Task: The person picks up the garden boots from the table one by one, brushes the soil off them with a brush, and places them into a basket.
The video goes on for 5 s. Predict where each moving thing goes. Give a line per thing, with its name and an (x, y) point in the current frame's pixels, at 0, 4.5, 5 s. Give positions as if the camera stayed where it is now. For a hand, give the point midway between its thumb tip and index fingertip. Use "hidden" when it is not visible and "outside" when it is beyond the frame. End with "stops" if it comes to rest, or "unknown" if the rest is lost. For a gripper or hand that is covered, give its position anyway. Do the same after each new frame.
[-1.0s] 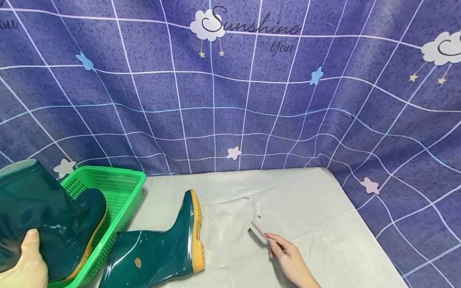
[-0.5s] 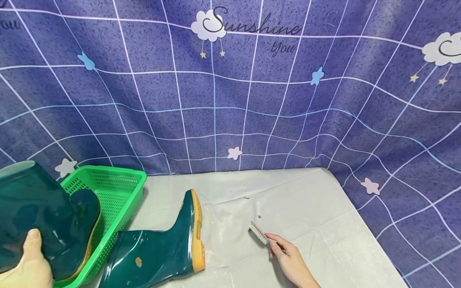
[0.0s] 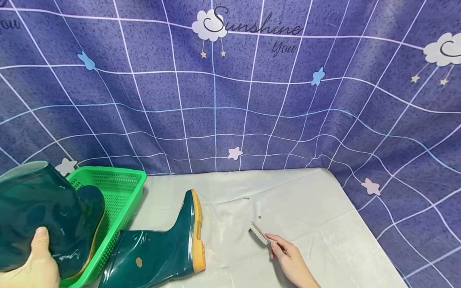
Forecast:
dark green rubber boot: (49, 224) (47, 245) (47, 245)

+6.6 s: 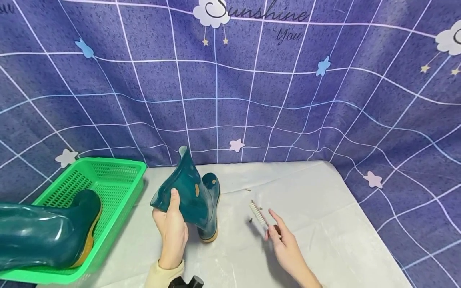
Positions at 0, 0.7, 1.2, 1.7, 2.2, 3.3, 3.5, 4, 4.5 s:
pink scrub brush: (262, 217) (209, 199) (211, 199) (213, 201) (211, 203) (214, 197) (213, 200) (218, 203) (218, 200)
right hand: (261, 218) (213, 207) (213, 208) (216, 210) (215, 209) (217, 206) stops

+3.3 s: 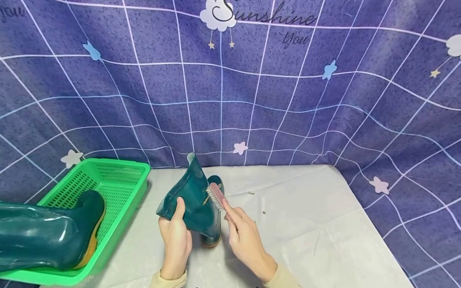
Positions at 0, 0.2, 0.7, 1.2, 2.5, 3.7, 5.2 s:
pink scrub brush: (218, 200) (217, 203) (222, 206) (221, 203) (208, 208) (211, 207) (218, 203)
right hand: (220, 209) (220, 209) (221, 209) (221, 209) (209, 218) (213, 215) (219, 211)

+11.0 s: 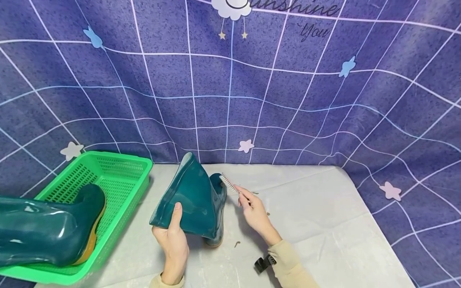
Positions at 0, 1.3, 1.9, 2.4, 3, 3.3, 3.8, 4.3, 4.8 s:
pink scrub brush: (232, 186) (232, 189) (236, 191) (238, 189) (238, 188) (236, 186) (242, 183) (246, 182) (248, 182)
left hand: (170, 198) (170, 198) (171, 199) (173, 198) (176, 199) (176, 198) (177, 195) (175, 190) (168, 186)
right hand: (230, 192) (232, 193) (233, 194) (235, 193) (237, 192) (236, 191) (241, 188) (245, 187) (247, 187)

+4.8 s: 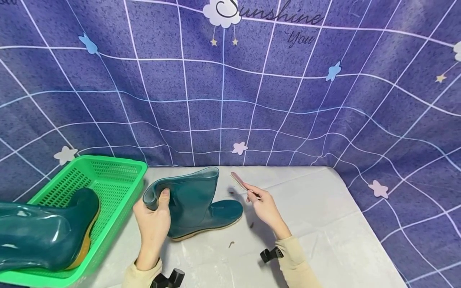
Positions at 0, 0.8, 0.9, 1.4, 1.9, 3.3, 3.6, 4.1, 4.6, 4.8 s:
dark green rubber boot: (192, 207) (189, 205) (189, 205) (187, 206) (188, 206) (193, 210) (197, 209) (191, 214) (190, 217) (190, 219)
pink scrub brush: (241, 183) (242, 184) (242, 184) (243, 183) (243, 185) (241, 186) (241, 184) (241, 185) (229, 189) (226, 190)
left hand: (163, 187) (159, 184) (159, 184) (147, 180) (159, 176) (183, 180) (177, 176) (169, 175) (171, 189) (172, 192)
right hand: (241, 188) (242, 188) (242, 188) (242, 188) (241, 189) (239, 190) (240, 189) (240, 189) (229, 193) (226, 194)

